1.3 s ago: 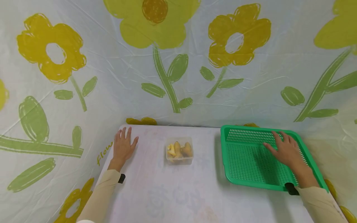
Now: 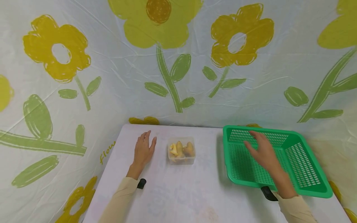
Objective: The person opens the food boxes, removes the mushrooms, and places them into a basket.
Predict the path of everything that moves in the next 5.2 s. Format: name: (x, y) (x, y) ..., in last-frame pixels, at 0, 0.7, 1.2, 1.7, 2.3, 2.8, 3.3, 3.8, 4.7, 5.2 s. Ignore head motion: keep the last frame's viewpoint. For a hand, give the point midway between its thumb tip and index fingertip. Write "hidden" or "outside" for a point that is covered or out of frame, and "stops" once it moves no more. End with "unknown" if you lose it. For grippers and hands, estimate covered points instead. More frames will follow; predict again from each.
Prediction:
left hand: (159, 135) (169, 138) (174, 140) (177, 142) (176, 143) (176, 147) (180, 156) stops
right hand: (253, 138) (233, 140) (219, 142) (203, 147) (199, 151) (201, 157) (198, 164) (191, 165) (189, 163) (191, 158)

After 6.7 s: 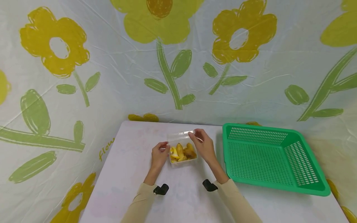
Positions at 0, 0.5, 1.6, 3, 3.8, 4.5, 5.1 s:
small brown mushroom: (190, 151) (190, 151) (190, 151) (190, 149) (207, 140) (229, 135) (236, 139)
right hand: (198, 133) (196, 125) (196, 131) (195, 153) (213, 141) (237, 134) (243, 138)

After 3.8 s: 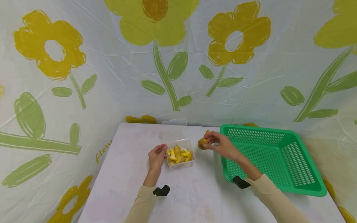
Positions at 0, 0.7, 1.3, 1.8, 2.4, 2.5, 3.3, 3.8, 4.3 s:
small brown mushroom: (204, 142) (226, 136) (233, 140) (230, 146) stops
right hand: (210, 143) (234, 135) (240, 139) (235, 145) (235, 142) (234, 140) (216, 134) (199, 139) (188, 144)

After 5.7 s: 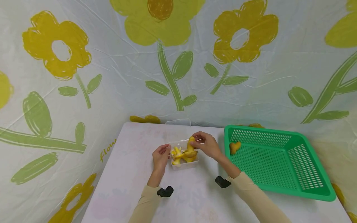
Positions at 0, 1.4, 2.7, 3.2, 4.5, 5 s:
large tan mushroom: (191, 147) (231, 137) (243, 151) stops
right hand: (197, 141) (242, 130) (252, 144) (252, 146) (236, 136) (220, 138)

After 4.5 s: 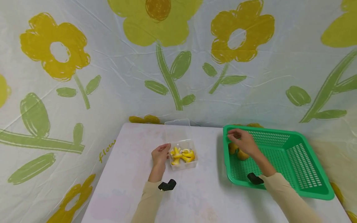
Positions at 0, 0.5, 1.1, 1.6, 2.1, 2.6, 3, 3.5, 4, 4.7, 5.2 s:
yellow mushroom with dimpled cap: (177, 152) (177, 152) (177, 152) (177, 152) (176, 152) (183, 150) (191, 146) (210, 140) (228, 137) (247, 141) (255, 147)
right hand: (235, 135) (218, 137) (196, 144) (185, 153) (183, 154) (191, 149) (200, 145) (218, 141) (237, 139) (257, 143) (264, 150)

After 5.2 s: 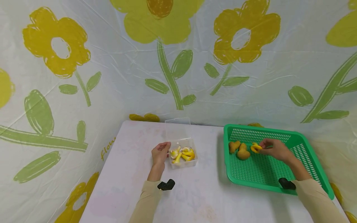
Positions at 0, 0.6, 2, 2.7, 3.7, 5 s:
yellow and white mushroom: (177, 159) (177, 159) (177, 159) (177, 159) (177, 159) (187, 153)
right hand: (264, 150) (261, 155) (231, 137) (204, 139) (179, 152) (193, 145)

